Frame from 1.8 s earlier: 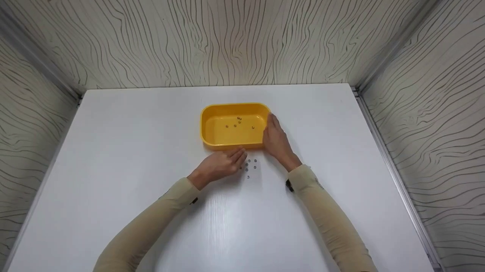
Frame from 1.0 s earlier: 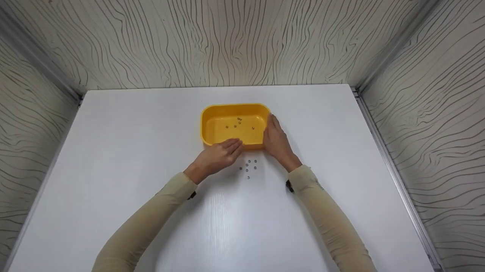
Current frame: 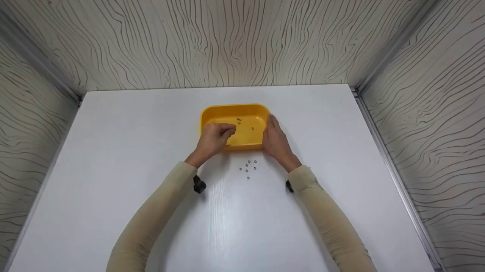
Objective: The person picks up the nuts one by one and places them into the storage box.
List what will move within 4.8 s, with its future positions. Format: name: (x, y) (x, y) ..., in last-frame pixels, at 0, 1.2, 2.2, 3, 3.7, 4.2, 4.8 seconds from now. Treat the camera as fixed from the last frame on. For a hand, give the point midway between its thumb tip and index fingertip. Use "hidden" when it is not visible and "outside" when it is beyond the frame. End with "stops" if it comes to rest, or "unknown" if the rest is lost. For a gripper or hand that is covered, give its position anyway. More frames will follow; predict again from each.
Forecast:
left hand: (242, 137) (233, 127) (215, 124) (210, 127) stops
right hand: (273, 127) (273, 127) (272, 127) (271, 128) (274, 134) (271, 144) (261, 165)

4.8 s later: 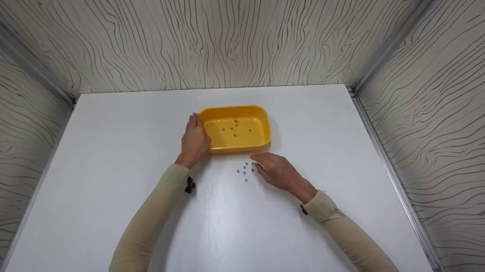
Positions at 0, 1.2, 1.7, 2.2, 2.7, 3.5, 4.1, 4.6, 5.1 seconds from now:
right hand: (258, 167) (263, 174) (264, 174) (264, 175) (262, 168) (257, 163) (253, 151) (248, 138) (249, 132)

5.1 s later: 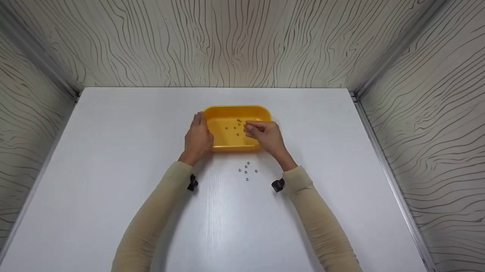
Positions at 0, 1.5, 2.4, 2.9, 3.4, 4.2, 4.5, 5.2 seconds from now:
right hand: (252, 132) (259, 138) (263, 176) (264, 183) (265, 184) (266, 182) (266, 182) (261, 176)

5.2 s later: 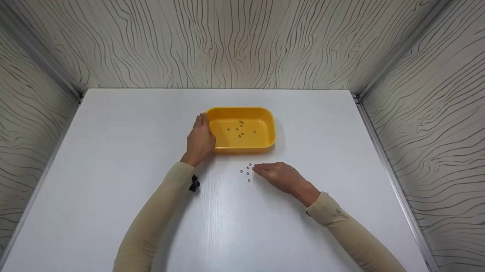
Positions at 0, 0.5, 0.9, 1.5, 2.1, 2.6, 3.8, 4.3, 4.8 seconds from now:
small metal nut: hidden hidden (249, 149) (249, 137) (253, 124) hidden (254, 123) stops
right hand: (263, 177) (259, 164) (255, 155) (257, 140) (261, 127) (262, 126) (258, 139) (250, 173) (254, 189)

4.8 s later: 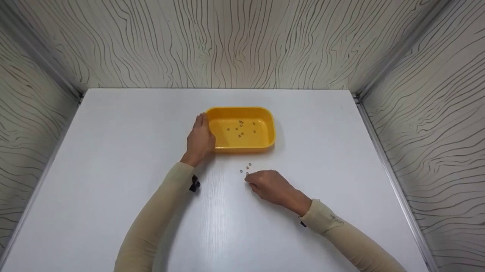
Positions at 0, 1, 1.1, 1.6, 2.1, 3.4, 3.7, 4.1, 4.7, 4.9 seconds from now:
right hand: (253, 189) (255, 197) (256, 197) (256, 197) (256, 197) (252, 184) (248, 181) (243, 170) (240, 149) (238, 142)

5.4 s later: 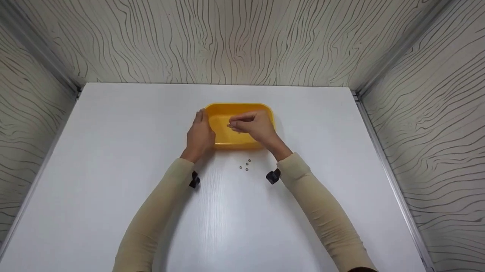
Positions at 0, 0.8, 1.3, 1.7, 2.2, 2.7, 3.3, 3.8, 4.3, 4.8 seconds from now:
right hand: (237, 128) (238, 123) (242, 126) (241, 132) (246, 147) (249, 165) (254, 178) (254, 180) stops

